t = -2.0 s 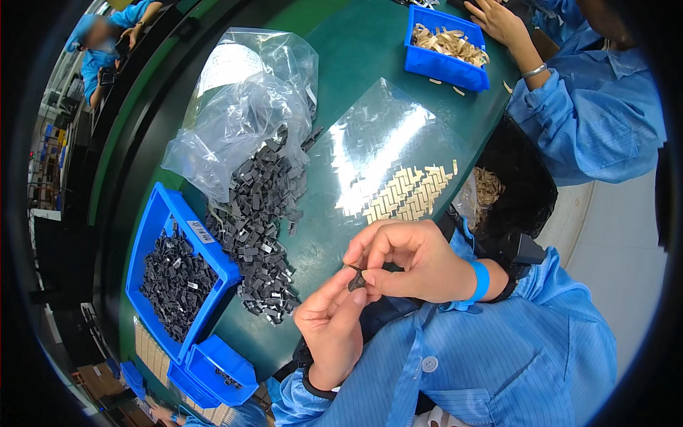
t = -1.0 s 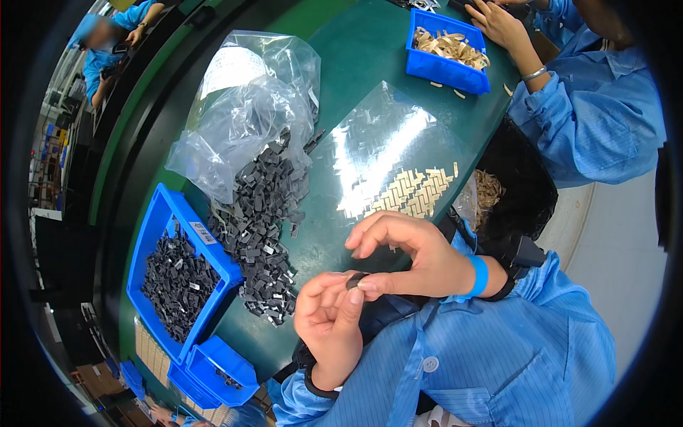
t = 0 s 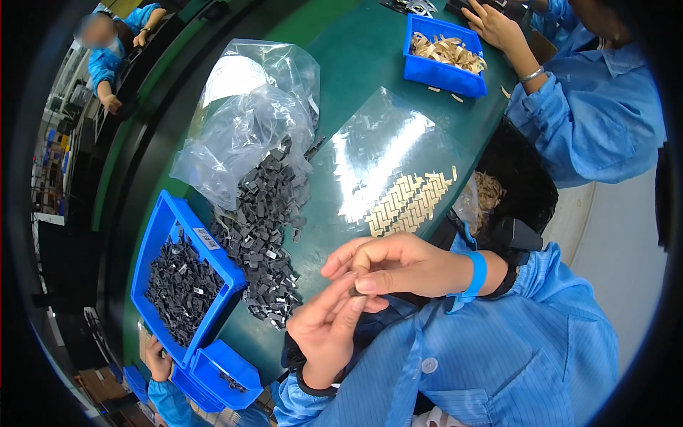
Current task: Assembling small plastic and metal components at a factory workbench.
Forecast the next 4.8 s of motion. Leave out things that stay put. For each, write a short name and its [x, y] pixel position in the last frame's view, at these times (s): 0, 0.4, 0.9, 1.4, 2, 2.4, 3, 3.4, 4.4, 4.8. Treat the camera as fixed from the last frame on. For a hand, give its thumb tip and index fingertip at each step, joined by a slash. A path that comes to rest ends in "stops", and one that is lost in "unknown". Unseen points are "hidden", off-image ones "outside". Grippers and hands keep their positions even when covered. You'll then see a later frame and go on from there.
clear plastic sheet of tan-backed stickers: [391, 173] [391, 173] [391, 173] [391, 173] [389, 163] [373, 161] [382, 158] [387, 183] [389, 191] [389, 191]
small black plastic part: [355, 290] [377, 297] hidden hidden hidden hidden hidden hidden hidden hidden
small black flexible adhesive strip: hidden hidden hidden hidden hidden hidden hidden [376, 248] [382, 306] [371, 295]
left hand: [362, 299]/[350, 267] [356, 302]/[369, 285] [179, 320]/[147, 310] [335, 272]/[276, 238] [347, 227]/[312, 205] [326, 214]/[324, 199] [328, 213]/[300, 198] [357, 270]/[329, 245] [378, 313]/[381, 304] [368, 305]/[373, 292]
right hand: [362, 293]/[377, 293] [382, 316]/[388, 280] [384, 248]/[385, 235] [366, 211]/[367, 206] [367, 202]/[362, 200] [358, 221]/[347, 214] [365, 215]/[360, 207] [390, 239]/[390, 235] [393, 308]/[392, 303] [390, 303]/[377, 296]

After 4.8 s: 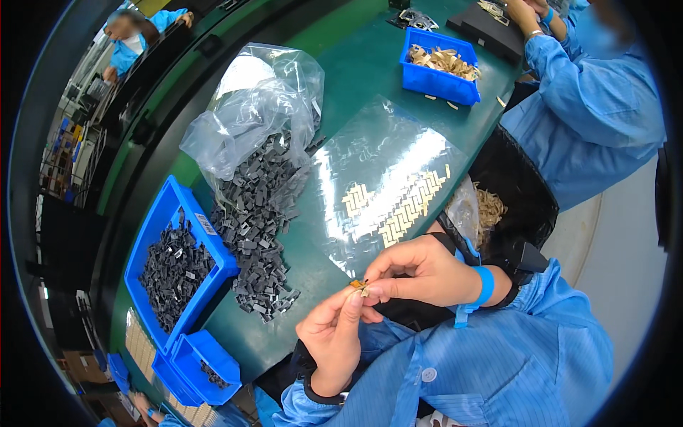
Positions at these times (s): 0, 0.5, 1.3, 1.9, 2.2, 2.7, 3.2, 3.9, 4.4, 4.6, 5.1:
small black plastic part: hidden hidden hidden hidden hidden hidden [318, 287] [340, 284] [355, 282] [358, 281] [362, 282]
small black flexible adhesive strip: [359, 285] [357, 287] [354, 285] [382, 305] [387, 286] [382, 247] [339, 256] [351, 264] [359, 270] stops
left hand: [355, 295]/[362, 284] [354, 293]/[349, 282] [352, 295]/[348, 284] [374, 327]/[387, 312] [370, 311]/[376, 300] [287, 272]/[277, 270] [310, 299]/[316, 292] [339, 300]/[323, 265] [346, 292]/[343, 265] [352, 293]/[347, 268] [363, 295]/[355, 269]
right hand: [376, 293]/[364, 286] [374, 289]/[366, 288] [509, 193]/[512, 193] [395, 300]/[395, 297] [395, 284]/[398, 278] [397, 245]/[399, 245] [360, 284]/[353, 258] [352, 292]/[341, 276] [374, 280]/[372, 276] stops

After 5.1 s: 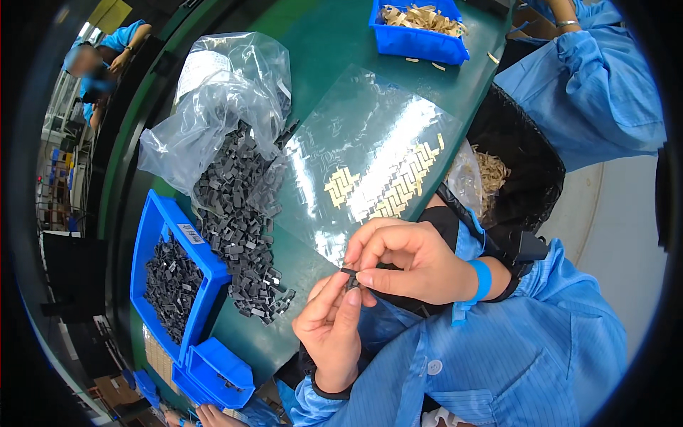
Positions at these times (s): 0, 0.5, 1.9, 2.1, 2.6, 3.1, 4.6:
small black plastic part: [352, 283] [354, 285] [360, 300] [354, 290] [352, 283] hidden hidden
left hand: [356, 295]/[344, 268] [360, 297]/[349, 271] [369, 304]/[341, 263] [349, 304]/[347, 277] [331, 291]/[348, 275] [198, 331]/[197, 312] [350, 239]/[325, 211]
right hand: [367, 282]/[367, 276] [368, 284]/[373, 281] [360, 298]/[378, 296] [358, 285]/[370, 293] [369, 293]/[372, 271] [383, 267]/[377, 255] [355, 213]/[361, 205]

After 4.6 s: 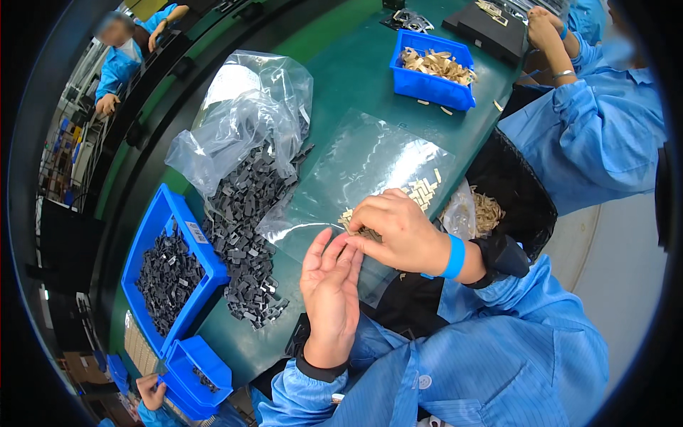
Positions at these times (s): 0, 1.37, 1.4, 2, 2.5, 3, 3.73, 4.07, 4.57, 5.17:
small black flexible adhesive strip: [350, 232] [351, 304] [351, 305] [351, 294] [342, 303] [341, 300] [331, 316] [354, 324] [355, 317] [353, 237]
left hand: [347, 259]/[327, 232] [353, 315]/[353, 303] [353, 316]/[352, 303] [346, 305]/[353, 297] [330, 310]/[332, 301] [334, 308]/[341, 300] [333, 319]/[324, 311] [347, 336]/[358, 335] [347, 324]/[346, 316] [266, 260]/[262, 252]
right hand: [355, 236]/[361, 229] [363, 310]/[361, 301] [364, 311]/[360, 301] [361, 300]/[354, 291] [355, 301]/[351, 295] [352, 305]/[345, 298] [489, 199]/[492, 196] [366, 317]/[362, 312] [360, 316]/[361, 311] [365, 240]/[367, 235]

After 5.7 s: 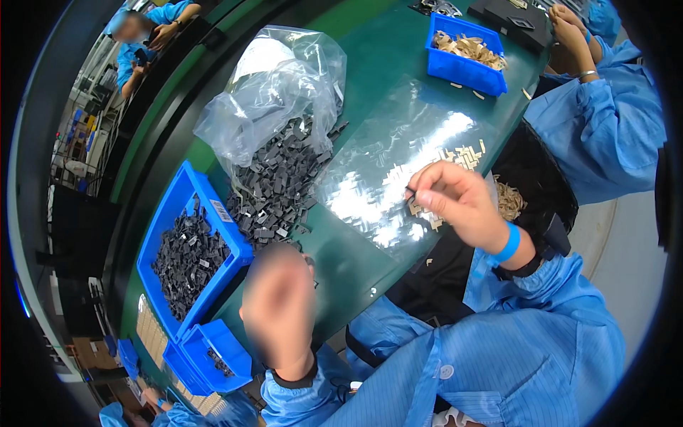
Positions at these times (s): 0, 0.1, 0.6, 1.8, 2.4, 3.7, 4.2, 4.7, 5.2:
small black plastic part: [308, 260] [327, 279] [371, 295] [374, 285] [373, 289] [377, 290] [392, 300] [391, 284] [159, 280]
small black flexible adhesive strip: [411, 193] [390, 228] [380, 283] [374, 277] [376, 279] hidden hidden hidden hidden
left hand: [308, 271]/[295, 260] [331, 288]/[307, 268] [377, 302]/[351, 276] [374, 298]/[365, 275] [379, 300]/[365, 275] [375, 301]/[368, 278] [389, 306]/[380, 269] [377, 296]/[385, 277] [161, 288]/[149, 273]
right hand: [420, 201]/[415, 197] [403, 240]/[396, 223] [390, 297]/[387, 271] [389, 285]/[395, 280] [387, 292]/[396, 282] [391, 286]/[392, 278] [400, 301]/[403, 297] [399, 288]/[406, 282] [429, 269]/[429, 243]

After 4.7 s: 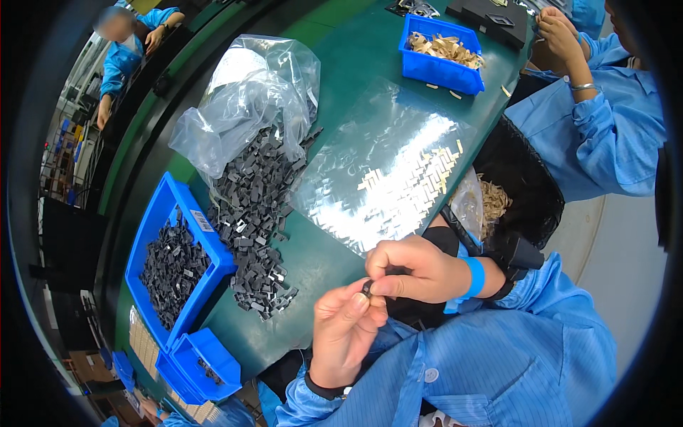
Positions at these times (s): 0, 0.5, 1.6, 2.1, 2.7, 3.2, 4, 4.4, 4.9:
clear plastic sheet of tan-backed stickers: [380, 171] [380, 171] [391, 180] [384, 176] [365, 176] stops
small black plastic part: [367, 288] [145, 290] hidden hidden hidden hidden hidden hidden hidden
small tan-backed adhesive strip: hidden hidden [366, 203] [365, 198] [379, 265] [376, 279] [382, 270] [379, 283] [381, 280]
left hand: [354, 301]/[361, 282] [147, 297]/[135, 283] [348, 227]/[340, 202] [327, 216]/[331, 200] [381, 274]/[373, 257] [377, 285]/[378, 272] [377, 281]/[384, 274] [375, 289]/[380, 277] [371, 290]/[380, 279]
right hand: [375, 292]/[383, 287] [407, 272]/[405, 246] [377, 210]/[367, 198] [375, 209]/[376, 200] [389, 256]/[386, 252] [390, 280]/[391, 270] [462, 215]/[461, 205] [396, 286]/[395, 277] [390, 288]/[389, 280]

